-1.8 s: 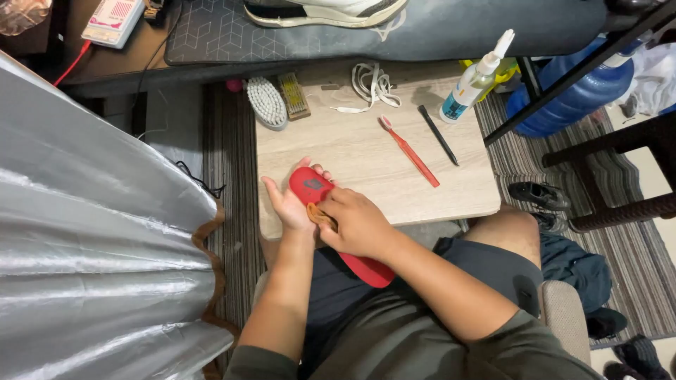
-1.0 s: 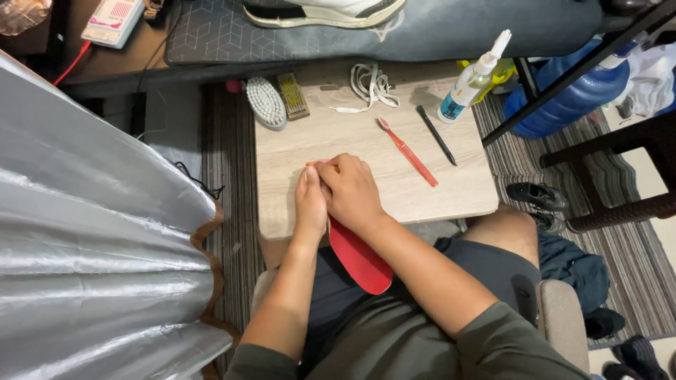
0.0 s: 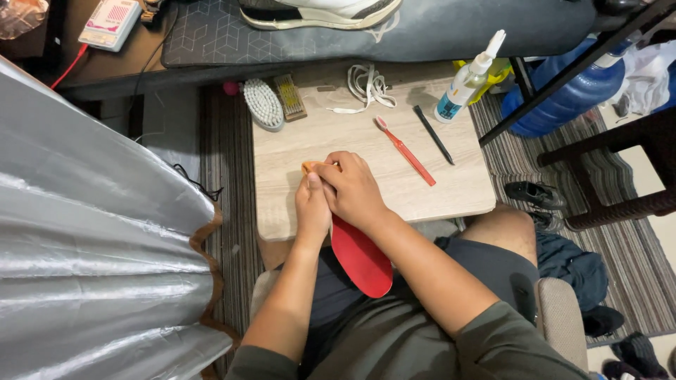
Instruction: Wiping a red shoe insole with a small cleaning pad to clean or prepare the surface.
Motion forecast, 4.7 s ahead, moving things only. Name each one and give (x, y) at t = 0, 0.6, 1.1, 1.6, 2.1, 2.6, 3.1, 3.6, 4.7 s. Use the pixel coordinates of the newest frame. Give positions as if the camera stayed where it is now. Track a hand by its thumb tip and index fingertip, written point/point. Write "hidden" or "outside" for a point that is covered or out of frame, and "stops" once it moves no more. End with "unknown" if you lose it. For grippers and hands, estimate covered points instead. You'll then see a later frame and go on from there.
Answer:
small orange cleaning pad: (312, 168) (329, 168) (335, 179) (329, 174) (327, 175) (311, 179) (322, 171) (323, 170) (315, 171)
left hand: (312, 169)/(331, 167) (334, 172)/(328, 169) (318, 171)/(321, 162) (307, 172)/(323, 162) (300, 172)/(316, 160) (287, 175)/(318, 162) (293, 175)/(320, 158) (291, 176)/(324, 156) (303, 172)/(326, 168)
right hand: (321, 180)/(315, 173) (335, 178)/(333, 172) (341, 191)/(341, 188) (335, 185)/(337, 181) (334, 191)/(332, 177) (317, 193)/(313, 182) (324, 184)/(322, 172) (328, 180)/(326, 167) (317, 183)/(313, 173)

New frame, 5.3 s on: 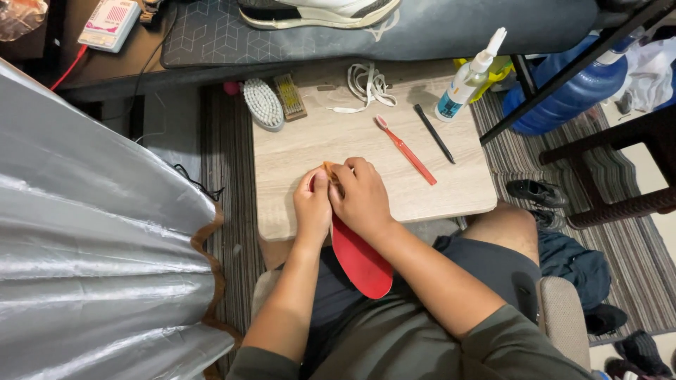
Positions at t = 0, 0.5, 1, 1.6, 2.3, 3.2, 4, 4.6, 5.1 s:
small orange cleaning pad: (332, 173) (315, 187) (323, 168) (335, 178) (315, 172) (302, 173) (321, 189) (337, 159) (326, 176)
left hand: (322, 171)/(326, 168) (294, 177)/(330, 162) (324, 171)/(334, 172) (330, 171)/(330, 165) (297, 172)/(320, 157) (293, 173)/(317, 158) (303, 178)/(314, 158) (312, 172)/(314, 155) (308, 172)/(324, 155)
right hand: (334, 182)/(334, 172) (318, 198)/(314, 184) (328, 180)/(328, 173) (336, 190)/(339, 183) (315, 192)/(315, 173) (312, 193)/(307, 170) (324, 205)/(321, 184) (331, 171)/(341, 151) (332, 192)/(332, 175)

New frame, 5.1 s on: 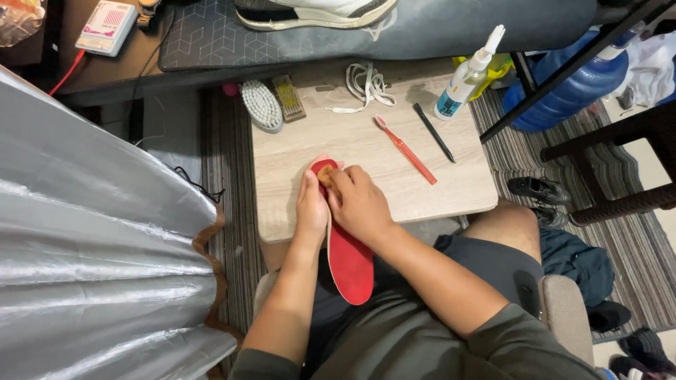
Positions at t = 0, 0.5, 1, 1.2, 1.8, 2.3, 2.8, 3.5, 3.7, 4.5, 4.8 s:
small orange cleaning pad: (326, 176) (332, 154) (334, 170) (338, 162) (335, 166) (339, 164) (326, 191) (341, 162) (355, 156) (347, 157) (348, 159)
left hand: (308, 173)/(323, 155) (314, 176)/(326, 162) (312, 171)/(326, 160) (302, 172)/(327, 160) (322, 171)/(329, 154) (320, 174)/(329, 160) (315, 163)/(340, 175) (323, 173)/(339, 167) (324, 174)/(338, 167) (330, 174)/(337, 165) (323, 172)/(337, 164)
right hand: (332, 193)/(332, 175) (331, 165)/(336, 145) (336, 181)/(338, 166) (336, 170)/(336, 159) (331, 175)/(328, 160) (337, 172)/(333, 158) (319, 197)/(313, 187) (344, 170)/(344, 155) (355, 163)/(355, 151) (346, 165)/(348, 150) (346, 165)/(346, 151)

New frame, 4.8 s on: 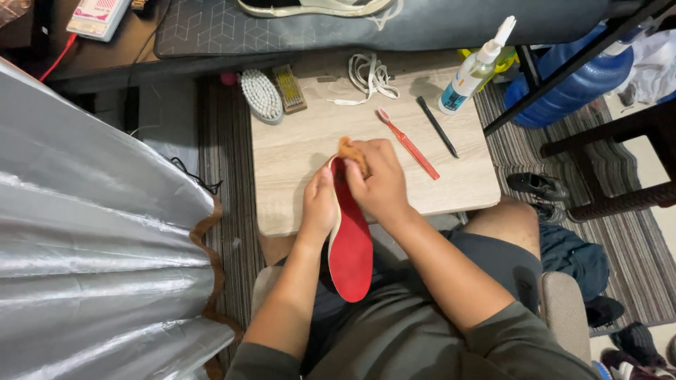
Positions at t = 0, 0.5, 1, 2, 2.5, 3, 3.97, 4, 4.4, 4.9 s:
red shoe insole: (351, 228) (346, 235) (348, 229) (350, 233) (350, 227) (353, 232) (354, 227) (355, 229) (348, 234) (336, 231)
small orange cleaning pad: (351, 153) (326, 192) (331, 160) (325, 164) (370, 151) (333, 172) (359, 146) (364, 146) (322, 164) (323, 213)
left hand: (324, 166)/(339, 158) (306, 146)/(335, 161) (324, 167)/(335, 157) (315, 168)/(338, 162) (333, 171)/(338, 163) (332, 182)/(337, 161) (337, 177)/(342, 159) (339, 177)/(344, 160) (316, 167)/(329, 151) (281, 171)/(310, 155)
right hand: (349, 159)/(349, 145) (321, 200)/(317, 187) (335, 166)/(333, 154) (332, 178)/(325, 164) (370, 160)/(369, 143) (333, 181)/(330, 164) (361, 158)/(360, 142) (365, 155)/(364, 139) (323, 178)/(325, 162) (323, 229)/(321, 206)

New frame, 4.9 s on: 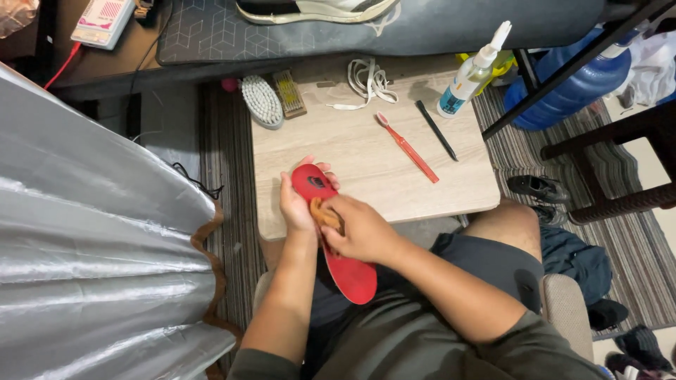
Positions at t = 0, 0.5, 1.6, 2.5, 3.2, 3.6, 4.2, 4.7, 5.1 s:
red shoe insole: (337, 233) (339, 233) (344, 231) (350, 233) stops
small orange cleaning pad: (323, 215) (309, 177) (317, 175) (327, 172) (335, 162) (333, 163) (334, 167) (334, 174) (330, 167)
left hand: (282, 174)/(311, 158) (289, 167)/(319, 153) (303, 174)/(323, 164) (309, 168)/(333, 161) (328, 170)/(331, 156) (327, 169)/(329, 155) (327, 170)/(328, 154) (321, 171)/(323, 155) (318, 172)/(319, 154)
right hand: (324, 231)/(321, 208) (310, 189)/(311, 177) (320, 188)/(316, 173) (324, 180)/(317, 170) (334, 172)/(334, 160) (332, 173)/(334, 158) (330, 174)/(335, 159) (331, 185)/(335, 169) (330, 176)/(331, 163)

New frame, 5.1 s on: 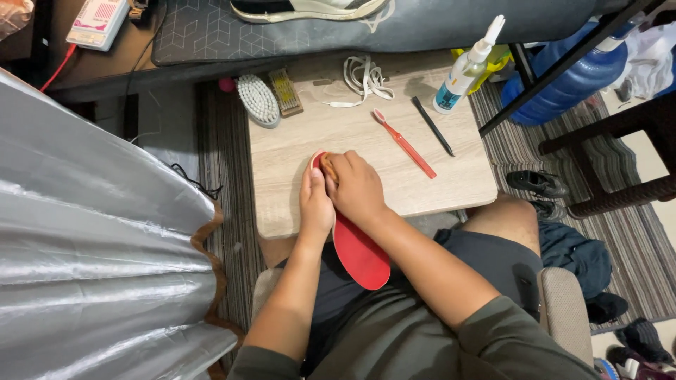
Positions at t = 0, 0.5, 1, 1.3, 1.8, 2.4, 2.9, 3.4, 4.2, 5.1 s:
small orange cleaning pad: (327, 166) (328, 177) (329, 175) (329, 146) (326, 171) (323, 175) (321, 153) (326, 155) (327, 156) (319, 185)
left hand: (315, 171)/(316, 153) (314, 171)/(317, 153) (312, 167)/(309, 151) (318, 167)/(316, 151) (309, 172)/(318, 160) (307, 172)/(317, 160) (313, 164)/(326, 163) (316, 166)/(327, 156) (315, 165)/(325, 153) (303, 161)/(322, 158)
right hand: (327, 175)/(328, 162) (325, 185)/(327, 171) (325, 182)/(326, 168) (327, 151)/(329, 143) (326, 177)/(327, 166) (324, 184)/(324, 167) (319, 160)/(322, 147) (323, 159)/(328, 148) (322, 161)/(329, 150) (319, 198)/(318, 181)

